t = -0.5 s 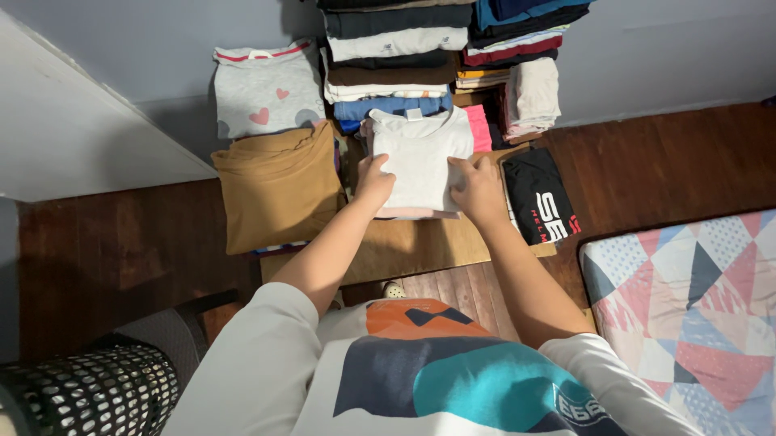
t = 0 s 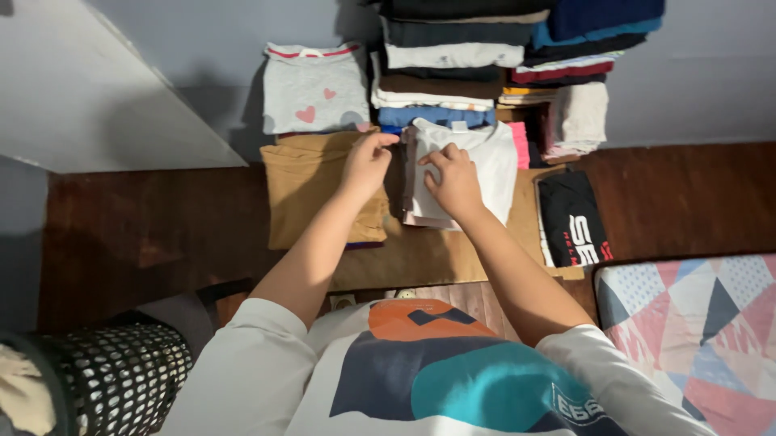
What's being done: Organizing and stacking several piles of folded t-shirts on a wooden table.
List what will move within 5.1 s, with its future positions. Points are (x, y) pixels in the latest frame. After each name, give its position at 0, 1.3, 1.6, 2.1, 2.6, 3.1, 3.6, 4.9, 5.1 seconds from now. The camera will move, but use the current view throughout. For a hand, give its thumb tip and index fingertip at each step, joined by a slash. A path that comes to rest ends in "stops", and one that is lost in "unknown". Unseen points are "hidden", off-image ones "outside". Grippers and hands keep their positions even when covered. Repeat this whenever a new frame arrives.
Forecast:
grey t-shirt with pink hearts: (315, 90) (315, 90) (300, 84) (268, 74) (283, 93) (378, 123) (460, 145) (459, 186) (445, 194)
left hand: (387, 152)/(394, 139) (336, 187)/(339, 174) (333, 185)/(338, 174) (329, 136)/(337, 128) (326, 93)/(344, 88) (380, 118)/(395, 110) (395, 121)/(426, 129) (403, 187)/(394, 158) (399, 182)/(398, 157)
right hand: (427, 175)/(423, 163) (343, 144)/(325, 123) (347, 121)/(327, 106) (334, 99)/(322, 85) (331, 141)/(315, 118) (447, 136)/(439, 133) (504, 162)/(510, 145) (486, 194)/(484, 163) (468, 190)/(459, 163)

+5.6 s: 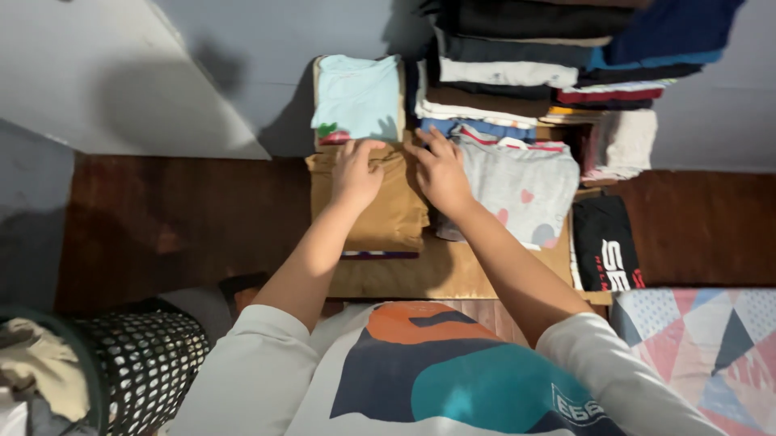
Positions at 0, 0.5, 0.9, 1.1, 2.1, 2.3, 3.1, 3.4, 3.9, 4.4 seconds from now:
light blue t-shirt with strawberry print: (358, 98) (358, 98) (358, 98) (358, 98) (343, 124) (357, 133) (496, 148) (484, 162) (481, 162) (488, 167)
left hand: (379, 166)/(380, 146) (379, 199)/(373, 172) (381, 201)/(375, 174) (381, 201)/(375, 175) (330, 115)/(347, 103) (343, 110)/(365, 100) (438, 111)/(473, 118) (450, 166)/(451, 150) (436, 168)/(432, 145) (424, 156)/(429, 138)
right hand: (422, 168)/(407, 145) (375, 144)/(361, 127) (374, 154)/(356, 124) (373, 150)/(355, 126) (367, 157)/(346, 140) (373, 177)/(356, 153) (526, 160)/(535, 135) (508, 186)/(535, 157) (507, 191)/(502, 153) (463, 175)/(452, 148)

